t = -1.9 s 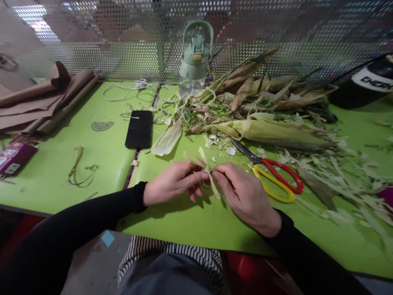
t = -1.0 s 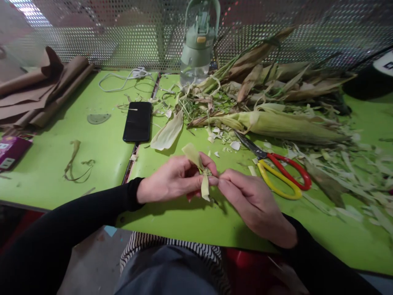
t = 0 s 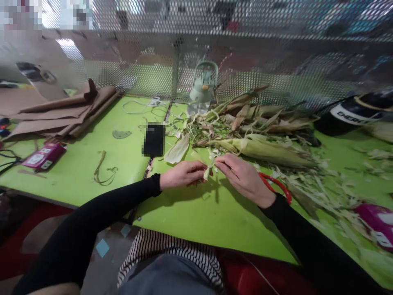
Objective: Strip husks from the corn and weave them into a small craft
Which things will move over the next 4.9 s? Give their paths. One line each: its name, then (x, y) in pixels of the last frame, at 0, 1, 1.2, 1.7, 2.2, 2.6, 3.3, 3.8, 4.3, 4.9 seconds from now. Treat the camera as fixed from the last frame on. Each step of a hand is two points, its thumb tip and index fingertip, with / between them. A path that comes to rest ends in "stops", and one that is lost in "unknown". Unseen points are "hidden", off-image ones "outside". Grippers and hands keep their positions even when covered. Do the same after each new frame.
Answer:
right hand: (214, 164)/(213, 168) (216, 167)/(216, 175) (215, 167)/(217, 177) (214, 171)/(217, 181) (214, 170)/(215, 179) (211, 173)/(211, 181) (210, 173)/(213, 179) stops

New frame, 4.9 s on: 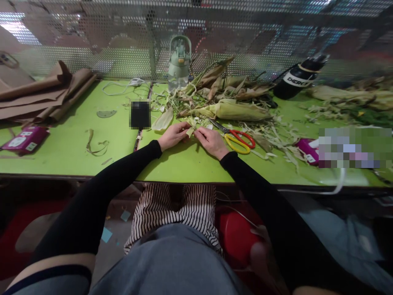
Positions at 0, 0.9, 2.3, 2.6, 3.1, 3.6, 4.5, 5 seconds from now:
small knotted corn husk craft: (192, 129) (191, 128) (194, 127) (194, 129) (199, 121) (192, 123) (194, 128) (194, 126)
left hand: (187, 132)/(191, 130) (190, 130)/(192, 129) (196, 131)/(199, 124) (198, 133)/(200, 129) (202, 122)/(202, 118) (196, 123)/(195, 124) (198, 126)/(197, 130) (197, 127)/(189, 125)
right hand: (193, 130)/(198, 138) (193, 132)/(197, 140) (197, 130)/(198, 136) (197, 131)/(199, 138) (202, 122)/(206, 129) (200, 128)/(203, 136) (196, 135)/(199, 144) (202, 127)/(200, 125)

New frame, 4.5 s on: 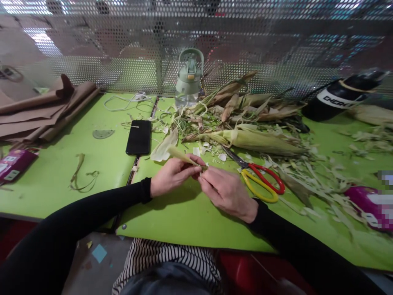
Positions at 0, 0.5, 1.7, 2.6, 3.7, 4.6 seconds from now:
small knotted corn husk craft: (199, 166) (199, 166) (197, 164) (197, 173) (196, 182) (198, 173)
left hand: (204, 168)/(203, 168) (203, 170)/(193, 162) (198, 168)/(202, 161) (205, 180)/(200, 177) (208, 185)/(198, 195) (197, 176)/(204, 175)
right hand: (201, 177)/(205, 188) (210, 169)/(207, 164) (201, 172)/(202, 177) (202, 178)/(215, 192) (201, 179)/(212, 193) (214, 160)/(219, 170)

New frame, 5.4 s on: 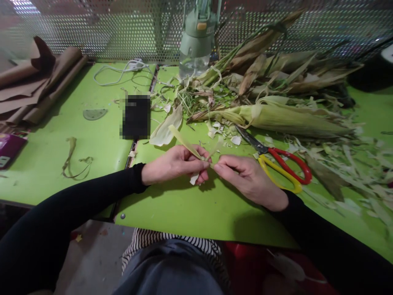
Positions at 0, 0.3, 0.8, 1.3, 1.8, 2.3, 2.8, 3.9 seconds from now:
small knotted corn husk craft: (205, 160) (216, 160) (203, 148) (202, 158) (209, 160) (211, 159) (209, 162) (212, 160)
left hand: (214, 166)/(210, 165) (215, 161)/(219, 158) (208, 149)/(207, 141) (207, 165)/(208, 162) (217, 168)/(208, 158) (216, 161)/(207, 156) (211, 166)/(207, 162) (215, 159)/(204, 162)
right hand: (214, 164)/(229, 180) (226, 147)/(230, 153) (199, 170)/(202, 158) (210, 171)/(203, 167) (214, 158)/(220, 149) (218, 167)/(217, 166) (215, 163)/(213, 163) (214, 160)/(223, 150)

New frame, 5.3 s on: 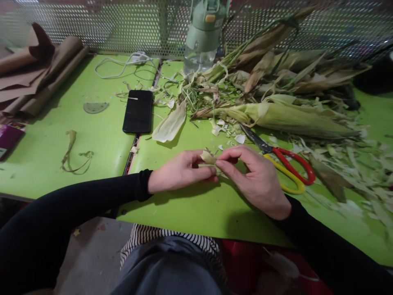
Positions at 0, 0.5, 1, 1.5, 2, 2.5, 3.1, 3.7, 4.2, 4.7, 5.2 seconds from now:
small knotted corn husk craft: (213, 162) (216, 163) (215, 165) (215, 163) (210, 162) (213, 166) (215, 164) (222, 171) (220, 168) (220, 170) (220, 161)
left hand: (218, 172)/(216, 174) (219, 166)/(219, 169) (219, 169)/(218, 169) (219, 168)/(216, 169) (219, 164)/(216, 165) (215, 173)/(217, 164) (218, 170)/(216, 159) (224, 172)/(218, 168) (222, 170)/(218, 168) (224, 171)/(217, 168) (222, 159)/(215, 159)
right hand: (215, 161)/(217, 161) (220, 156)/(221, 155) (218, 166)/(213, 167) (216, 166)/(214, 155) (219, 167)/(208, 165) (220, 171)/(214, 173) (222, 165)/(218, 167) (227, 171)/(234, 171) (225, 166)/(225, 167) (225, 167)/(230, 169) (225, 159)/(221, 160)

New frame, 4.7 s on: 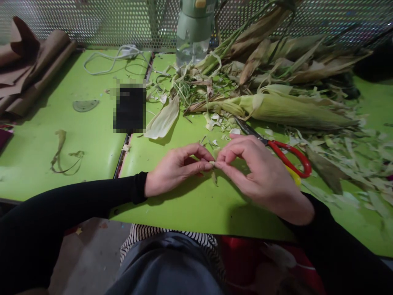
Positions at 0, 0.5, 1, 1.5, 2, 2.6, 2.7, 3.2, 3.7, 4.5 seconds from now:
small knotted corn husk craft: (212, 165) (212, 156) (214, 156) (214, 163) (215, 162) (216, 161) (212, 160) (212, 175) (213, 171) (207, 159)
left hand: (216, 166)/(210, 163) (214, 153)/(207, 154) (217, 155)/(206, 157) (215, 168)/(206, 168) (208, 165)/(203, 167) (208, 159)/(202, 169) (211, 163)/(207, 161) (225, 170)/(214, 176) (224, 171)/(213, 177) (214, 160)/(206, 156)
right hand: (217, 161)/(223, 164) (217, 154)/(213, 154) (217, 150)/(218, 153) (216, 151)/(216, 159) (220, 149)/(211, 151) (214, 153)/(216, 156) (213, 153)/(216, 154) (210, 160)/(212, 161) (217, 148)/(220, 155) (215, 155)/(226, 170)

